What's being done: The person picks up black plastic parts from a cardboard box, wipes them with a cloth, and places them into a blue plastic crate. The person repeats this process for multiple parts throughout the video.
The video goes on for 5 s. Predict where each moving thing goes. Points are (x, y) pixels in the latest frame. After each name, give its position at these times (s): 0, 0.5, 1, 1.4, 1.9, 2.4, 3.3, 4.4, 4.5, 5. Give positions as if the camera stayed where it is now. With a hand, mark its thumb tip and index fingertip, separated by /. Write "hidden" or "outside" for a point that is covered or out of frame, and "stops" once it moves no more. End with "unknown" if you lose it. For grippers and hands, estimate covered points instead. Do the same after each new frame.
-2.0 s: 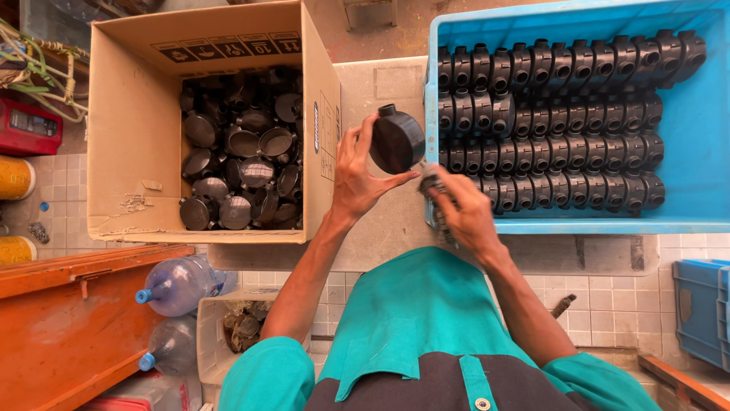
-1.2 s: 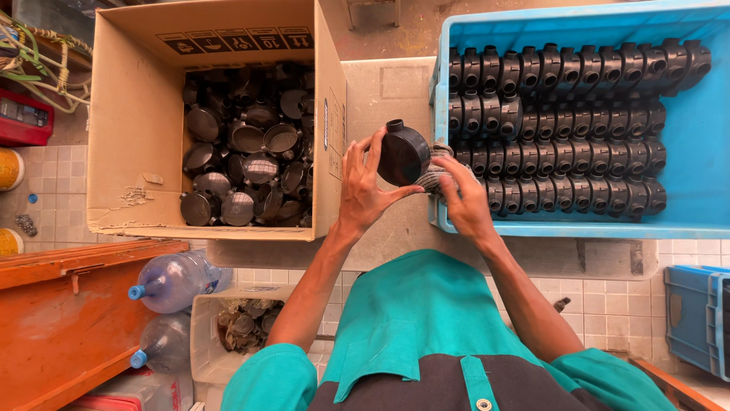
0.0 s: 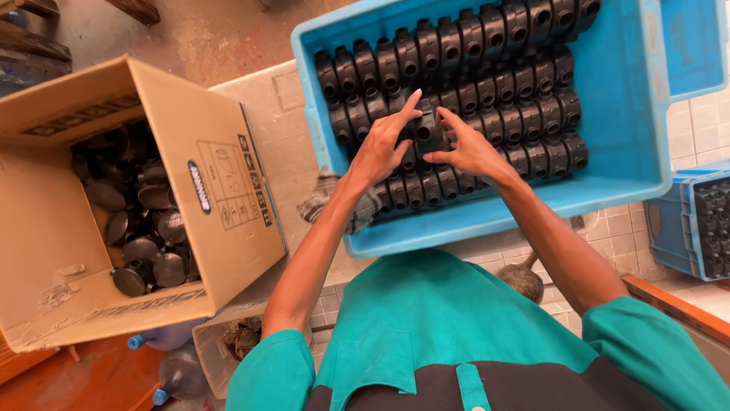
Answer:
round black plastic part: (427, 127) (421, 105) (420, 106) (421, 106) (417, 100) stops
round black plastic part: (105, 194) (105, 194) (105, 194) (105, 194) (105, 194) (105, 194) (108, 189) (262, 225) (277, 224) (280, 225)
left hand: (411, 140)/(416, 93) (411, 138)/(394, 92) (403, 136)/(398, 94) (403, 138)/(397, 88) (394, 163)/(382, 134) (126, 246)/(105, 238) (140, 198)/(88, 178) (286, 268)/(217, 213) (303, 277)/(238, 209) (306, 245)/(267, 209)
right hand: (423, 159)/(442, 109) (425, 132)/(435, 84) (425, 132)/(432, 84) (423, 137)/(436, 81) (414, 132)/(427, 107) (149, 250)/(137, 233) (115, 205)/(111, 175) (295, 219)/(287, 190) (307, 216)/(297, 194) (322, 207)/(325, 186)

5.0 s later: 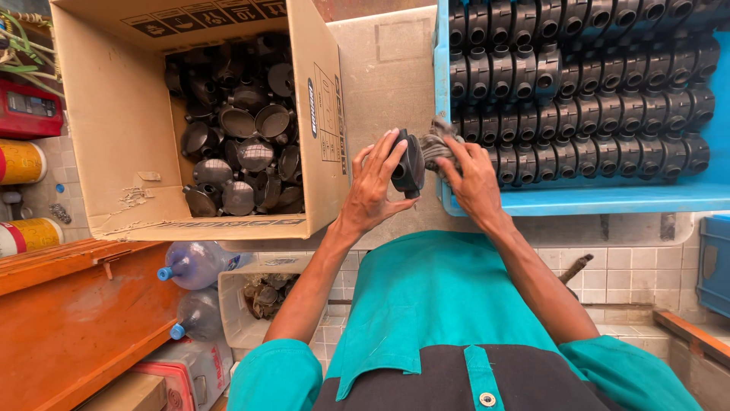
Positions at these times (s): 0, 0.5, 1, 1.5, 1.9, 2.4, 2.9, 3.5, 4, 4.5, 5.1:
gray checkered cloth: (439, 146) (425, 156) (431, 154) (436, 127) (435, 155) (433, 211) (437, 164) (435, 151) (429, 150) (431, 151) (437, 167)
round black plastic part: (407, 164) (407, 161) (405, 154) (410, 155) (411, 150) (420, 168) (404, 161) (405, 161) (402, 158) (404, 157) (415, 159)
left hand: (420, 193)/(405, 142) (426, 187)/(410, 143) (428, 178)/(405, 135) (432, 180)/(413, 137) (420, 165)/(415, 126) (435, 212)/(392, 134) (418, 185)/(395, 129) (418, 178)/(394, 132) (419, 178)/(395, 133) (424, 180)/(395, 126) (425, 181)/(418, 141)
right hand: (438, 160)/(446, 139) (429, 174)/(434, 139) (436, 159)/(436, 141) (434, 148)/(432, 129) (406, 187)/(433, 138) (442, 170)/(433, 151) (426, 190)/(436, 162) (430, 153)/(432, 141) (420, 169)/(417, 157) (432, 161)/(429, 147) (412, 179)/(438, 124)

